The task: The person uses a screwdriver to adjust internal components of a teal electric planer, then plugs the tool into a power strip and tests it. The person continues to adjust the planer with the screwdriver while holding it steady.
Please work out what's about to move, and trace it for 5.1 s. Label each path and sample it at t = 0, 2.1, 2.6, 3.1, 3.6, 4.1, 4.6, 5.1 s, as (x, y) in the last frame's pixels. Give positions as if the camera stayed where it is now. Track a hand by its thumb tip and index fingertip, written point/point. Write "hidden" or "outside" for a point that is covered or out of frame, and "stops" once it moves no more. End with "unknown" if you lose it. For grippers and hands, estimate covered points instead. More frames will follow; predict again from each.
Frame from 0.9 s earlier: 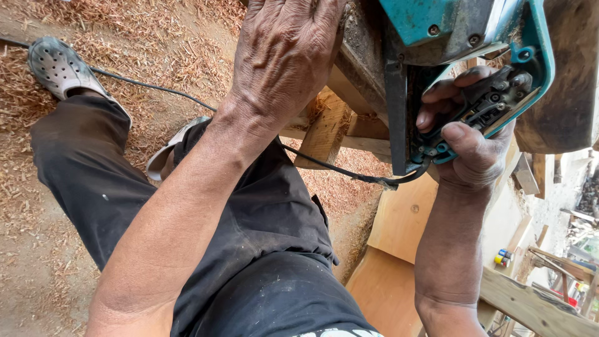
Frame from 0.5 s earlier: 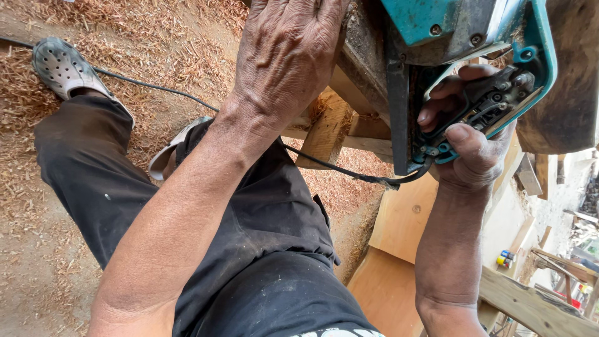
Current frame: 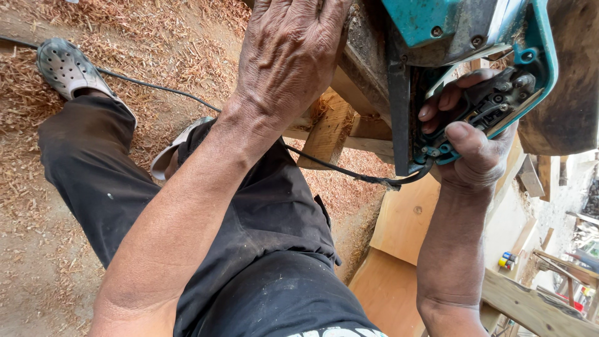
orange-handled screwdriver: hidden hidden hidden (309, 132) (395, 159) (402, 149) (405, 144) hidden
teal electric planer: (471, 63) (474, 63) (474, 68) (466, 66) (468, 67) (468, 71) (467, 71) (494, 73)
right hand: (452, 128)/(468, 92) (569, 130)/(464, 98) (557, 131)/(462, 96) (547, 131)/(464, 95) stops

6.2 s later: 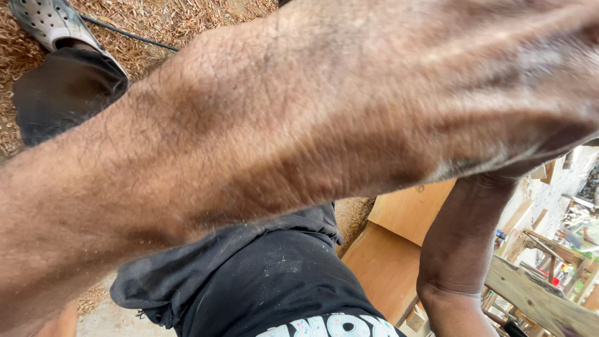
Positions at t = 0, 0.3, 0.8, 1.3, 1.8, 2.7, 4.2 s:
orange-handled screwdriver: hidden hidden (440, 138) (443, 125) (456, 124) (483, 122) (470, 145)
teal electric planer: (539, 44) (534, 43) (527, 40) (523, 46) (572, 57) (518, 54) (517, 77)
left hand: (511, 83)/(499, 59) (470, 125)/(463, 99) (406, 172)/(442, 142) (406, 158)/(458, 125) (471, 120)/(453, 98) (436, 164)/(446, 146) (424, 181)/(475, 154)
right hand: outside/(523, 76) outside/(518, 83) outside/(519, 78) outside/(517, 77) (573, 109)/(546, 62) outside/(522, 77) outside/(512, 70)

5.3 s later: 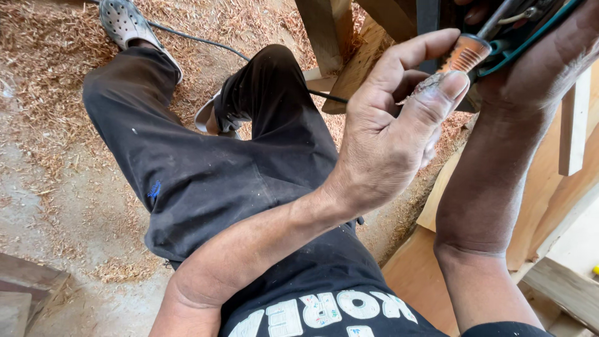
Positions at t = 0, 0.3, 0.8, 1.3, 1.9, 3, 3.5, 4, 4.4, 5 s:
orange-handled screwdriver: (475, 46) (430, 51) (362, 82) (355, 84) (410, 77) (455, 57) (456, 52) (439, 46) (447, 42) (440, 20)
teal electric planer: (505, 23) (502, 25) (503, 6) outside outside outside outside (509, 4) (511, 3) (526, 9)
left hand: (449, 96)/(443, 58) (413, 105)/(405, 63) (358, 115)/(349, 85) (352, 116)/(343, 87) (398, 125)/(391, 69) (450, 102)/(439, 51) (438, 96)/(439, 63) (415, 89)/(417, 53) (433, 98)/(431, 54) (510, 71)/(581, 17)
right hand: outside/(511, 2) outside/(507, 10) outside/(503, 2) outside outside outside/(503, 7) outside/(499, 9) outside/(498, 13) outside/(493, 18) outside/(484, 35)

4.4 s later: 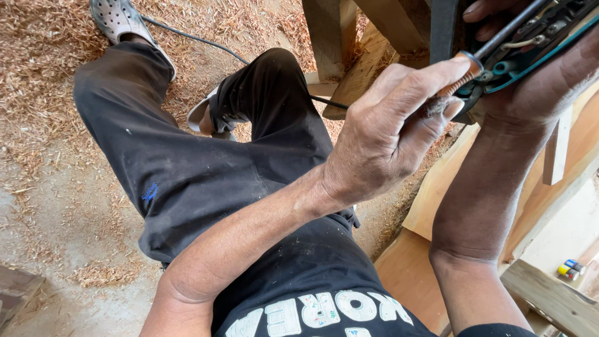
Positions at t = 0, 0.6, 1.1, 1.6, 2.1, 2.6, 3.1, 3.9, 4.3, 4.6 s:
orange-handled screwdriver: (471, 64) (473, 45) (475, 23) (472, 33) (474, 44) (472, 61) (513, 15) (493, 23) (501, 23) (486, 24)
teal electric planer: (517, 28) (531, 35) (543, 40) (522, 37) (522, 34) (518, 21) (552, 3) (537, 11) (542, 6) (539, 5)
left hand: (451, 113)/(457, 74) (544, 98)/outside (453, 53)/(510, 13) (426, 90)/(475, 45) (439, 100)/(470, 58) (446, 136)/(470, 71) (477, 103)/(510, 31) (453, 103)/(487, 36) (463, 98)/(497, 40) (453, 96)/(484, 34)
right hand: outside/(499, 40) outside/(492, 55) outside/(515, 39) outside/(509, 38) outside/(504, 37) outside/(512, 20) outside/(531, 3) stops

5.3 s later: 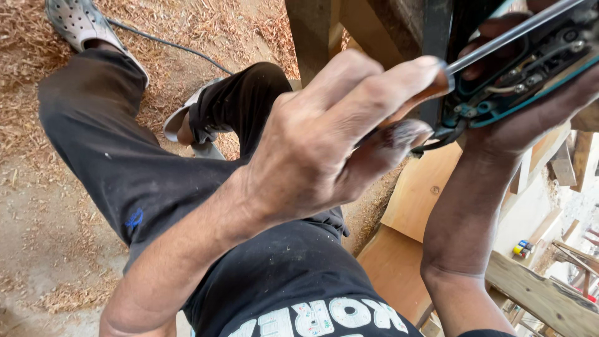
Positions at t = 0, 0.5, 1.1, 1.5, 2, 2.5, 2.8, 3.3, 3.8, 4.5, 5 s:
orange-handled screwdriver: (444, 77) (385, 130) (380, 136) (380, 139) (384, 140) (378, 142) (383, 146) (399, 131) (430, 116) (434, 121) (441, 122)
teal electric planer: (513, 36) (521, 14) (522, 12) (522, 13) (523, 12) (521, 13) (522, 14) (516, 15) (517, 18) (515, 30) (513, 29)
left hand: (401, 133)/(423, 73) (367, 162)/(379, 120) (365, 170)/(372, 130) (366, 173)/(372, 136) (365, 172)/(377, 133) (356, 177)/(369, 136) (359, 180)/(371, 139) (382, 173)/(392, 125) (411, 161)/(420, 112) (412, 161)/(419, 119) (423, 162)/(431, 119)
right hand: outside/(523, 35) outside/(527, 46) outside/(522, 44) outside/(520, 60) outside/(520, 51) outside/(527, 42) outside/(517, 58) outside/(527, 36) outside/(522, 32) outside/(517, 38) outside/(515, 39)

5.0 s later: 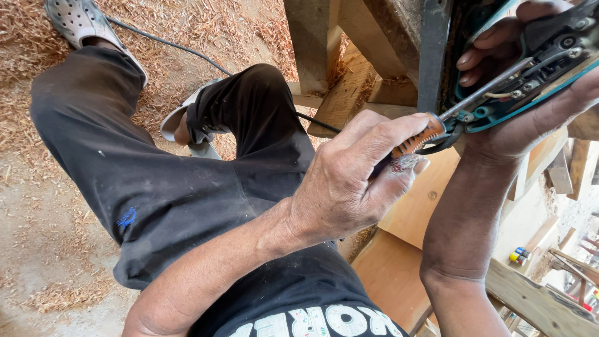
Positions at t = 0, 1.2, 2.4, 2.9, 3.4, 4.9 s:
orange-handled screwdriver: (435, 124) (441, 101) (464, 99) (463, 85) (443, 98) hidden
left hand: (417, 165)/(425, 121) (416, 141)/(441, 93) (430, 151)/(465, 93) (440, 128)/(468, 85) (420, 141)/(449, 93) unknown
right hand: outside/(512, 44) (598, 88)/(516, 45) (595, 97)/(514, 46) (594, 99)/(513, 42) (577, 94)/(523, 39) (460, 192)/(471, 174)

